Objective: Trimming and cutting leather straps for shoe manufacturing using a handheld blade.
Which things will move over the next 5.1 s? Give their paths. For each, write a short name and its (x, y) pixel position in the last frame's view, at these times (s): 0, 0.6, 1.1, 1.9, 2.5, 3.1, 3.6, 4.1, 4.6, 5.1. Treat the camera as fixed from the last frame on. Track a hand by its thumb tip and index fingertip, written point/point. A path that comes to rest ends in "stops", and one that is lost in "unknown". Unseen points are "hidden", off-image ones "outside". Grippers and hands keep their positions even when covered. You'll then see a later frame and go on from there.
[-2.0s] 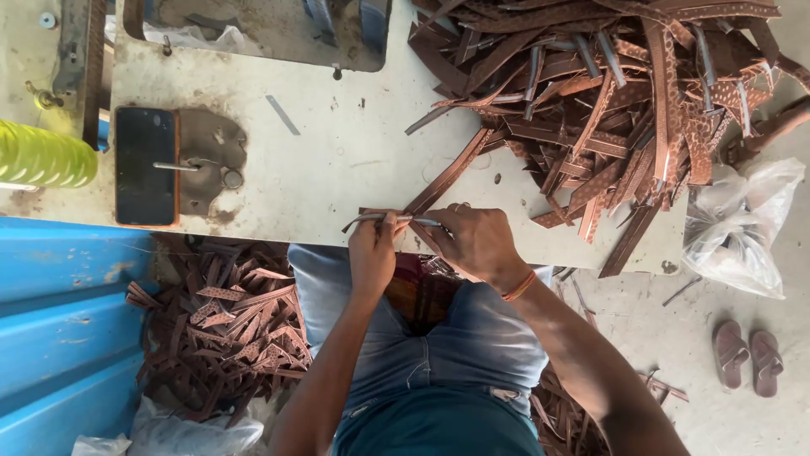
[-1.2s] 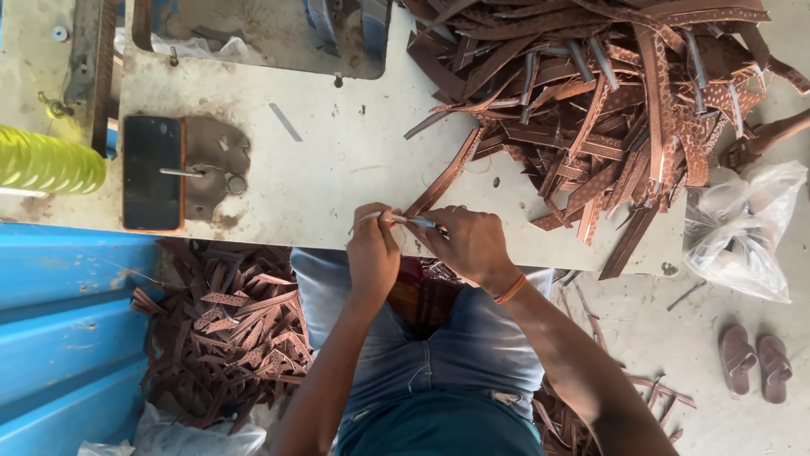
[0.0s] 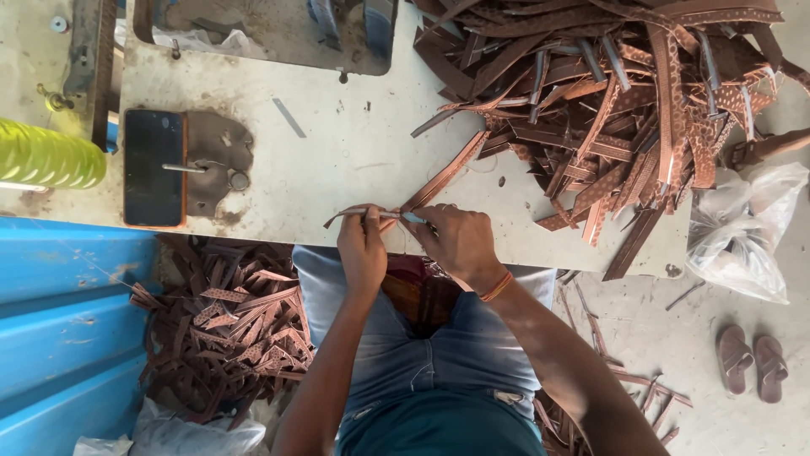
small metal thread snips: (415, 219) (434, 253) (499, 247) (641, 234) (504, 268) (438, 232) (441, 244) (454, 241) (431, 229) (424, 225)
V-shaped brown leather strap: hidden hidden hidden (635, 116) (419, 220) (435, 205) (413, 197) stops
thin brown leather strip: (362, 209) (392, 290) hidden hidden hidden hidden hidden hidden hidden hidden
thin brown leather strip: hidden hidden hidden hidden (391, 228) (386, 205) (390, 224) (379, 228) (383, 222) (383, 222)
left hand: (372, 208)/(379, 213) (394, 283)/(399, 291) (407, 261)/(408, 257) (415, 271)/(419, 266) (421, 252)/(431, 243) (408, 227)/(398, 210) (401, 230)/(395, 227) (400, 217)/(399, 216) stops
right hand: (410, 224)/(414, 213) (419, 264)/(420, 229) (586, 187)/(596, 169) (604, 212)/(633, 203) (475, 260)/(487, 223) (422, 234)/(424, 221) (436, 252)/(441, 231) (449, 241)/(452, 220) (428, 234)/(434, 222) (427, 230)/(429, 219)

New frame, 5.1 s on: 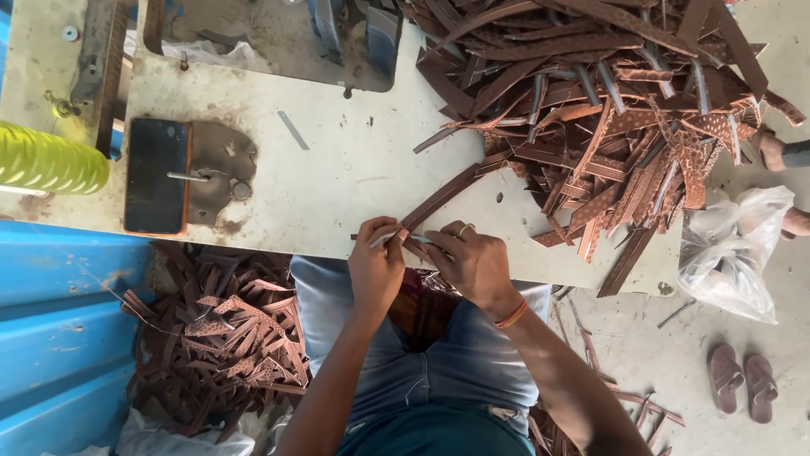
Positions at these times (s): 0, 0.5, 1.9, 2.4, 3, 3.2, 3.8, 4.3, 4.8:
thin brown leather strip: (385, 237) (384, 238) (373, 230) (369, 228) stops

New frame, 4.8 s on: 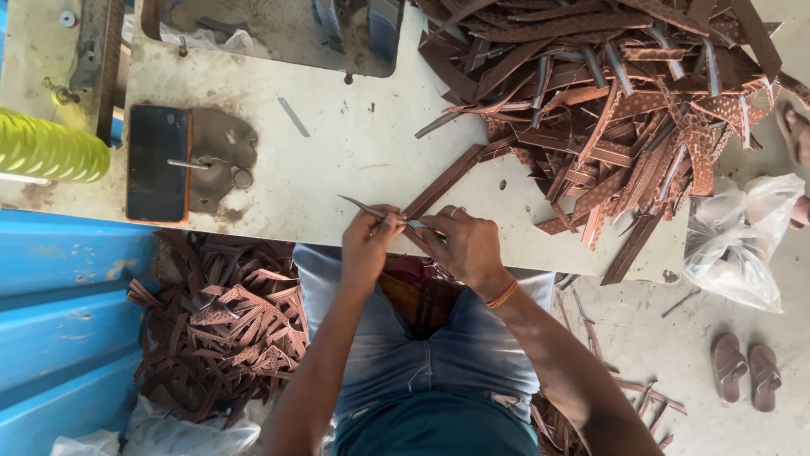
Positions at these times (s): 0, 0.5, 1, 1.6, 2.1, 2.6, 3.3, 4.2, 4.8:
thin brown leather strip: (372, 210) (374, 211) (377, 213) (362, 209) (357, 211) (355, 211) (352, 215) (348, 218) (344, 253)
left hand: (393, 216)/(399, 215) (390, 213)/(393, 213) (393, 218)/(395, 216) (379, 210)/(387, 216) (369, 211)/(379, 211) (370, 210)/(378, 211) (362, 215)/(372, 212) (357, 218)/(365, 214) (333, 242)/(350, 238)
right hand: (425, 229)/(425, 221) (425, 232)/(424, 223) (425, 231)/(425, 223) (421, 237)/(424, 226) (412, 233)/(418, 225) (410, 232)/(413, 220) (410, 233)/(413, 222) (406, 235)/(406, 223) (409, 238)/(415, 221)

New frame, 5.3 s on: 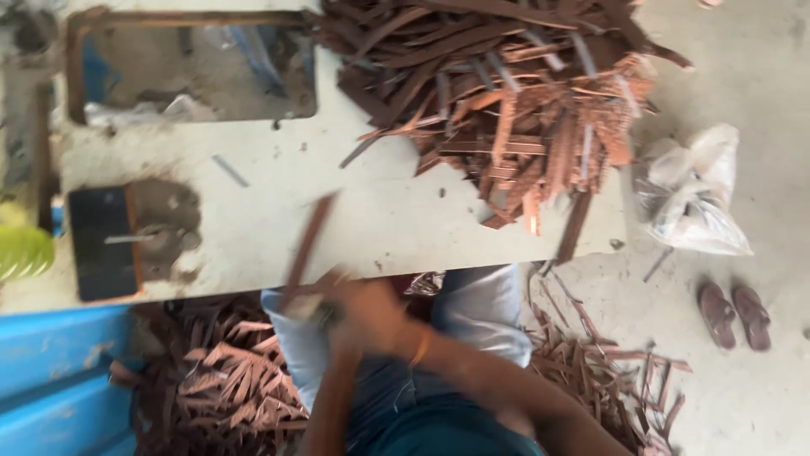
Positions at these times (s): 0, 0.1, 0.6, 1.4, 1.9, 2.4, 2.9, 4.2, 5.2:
small metal thread snips: (324, 312) (287, 367) hidden hidden hidden (465, 313) (443, 273) (411, 264) (410, 251)
V-shaped brown leather strap: (299, 269) (255, 329) hidden hidden hidden hidden hidden hidden hidden
V-shaped brown leather strap: hidden hidden hidden (595, 215) (686, 231) (438, 232) (381, 312) (323, 238) (360, 225)
left hand: (353, 303)/(363, 304) (365, 295)/(373, 294) (372, 277)/(372, 269) (387, 293)/(387, 286) (503, 283)/(499, 261) (434, 281)/(434, 252) (380, 290)/(385, 284) (318, 264)/(325, 253) (368, 257)/(353, 243)
right hand: (323, 330)/(307, 297) (299, 366)/(286, 332) (602, 208)/(613, 200) (599, 222)/(587, 222) (682, 269)/(677, 264) (476, 305)/(458, 264) (431, 282)/(423, 276) (396, 267)/(398, 256) (400, 248)/(406, 233)

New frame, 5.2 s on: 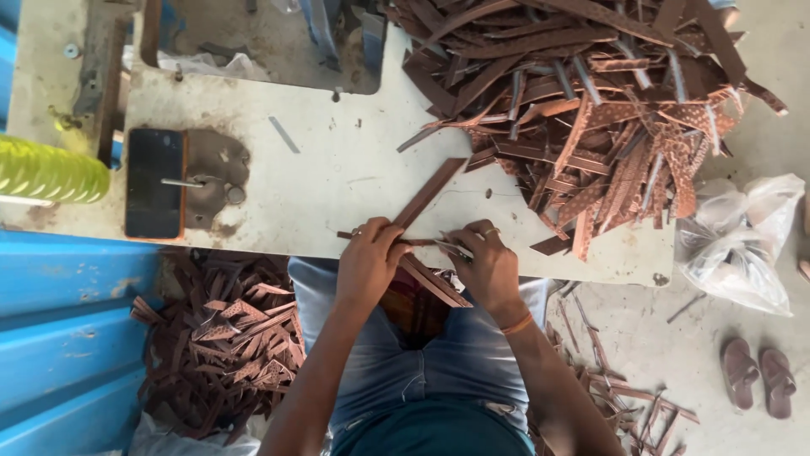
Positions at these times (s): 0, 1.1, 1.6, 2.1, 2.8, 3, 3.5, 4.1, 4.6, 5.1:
small metal thread snips: (454, 250) (442, 238) (445, 243) (445, 245) (449, 245) (451, 245) (448, 245) (440, 246) (465, 248) (432, 240)
left hand: (411, 247)/(398, 231) (416, 231)/(408, 228) (411, 234)/(405, 232) stops
right hand: (444, 245)/(453, 231) (438, 245)/(443, 228) (428, 246)/(439, 232) (429, 247)/(442, 233) (431, 246)/(442, 232) (431, 246)/(447, 233) (428, 247)/(443, 232) (427, 245)/(435, 230) (442, 248)/(451, 221) (439, 244)/(439, 235)

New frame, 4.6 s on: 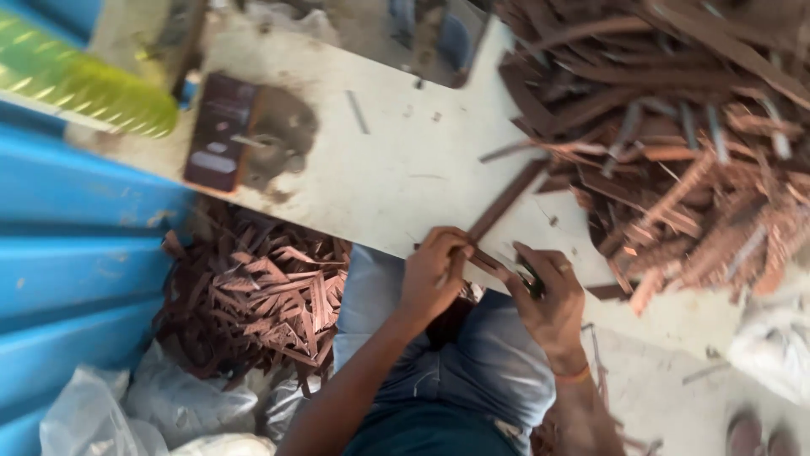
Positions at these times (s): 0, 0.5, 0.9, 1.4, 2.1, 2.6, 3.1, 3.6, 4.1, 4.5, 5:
small metal thread snips: (529, 277) (493, 258) (490, 256) (496, 262) (491, 264) (487, 264) (487, 261) (500, 269) (480, 262) stops
left hand: (467, 248)/(468, 246) (472, 250)/(471, 246) (473, 251)/(472, 245) (469, 250)/(469, 248) (463, 250)/(465, 251) (463, 252)/(463, 253) (461, 254)/(463, 251) (458, 247)/(457, 246) (453, 247)/(455, 245) stops
right hand: (505, 270)/(521, 246) (500, 264)/(501, 255) (503, 269)/(497, 252) (506, 273)/(521, 261) (498, 273)/(498, 258) (495, 271)/(493, 258) (484, 262)/(486, 255) (491, 270)/(493, 259) (487, 270)/(488, 257) (484, 268)/(482, 256) (479, 265)/(482, 253)

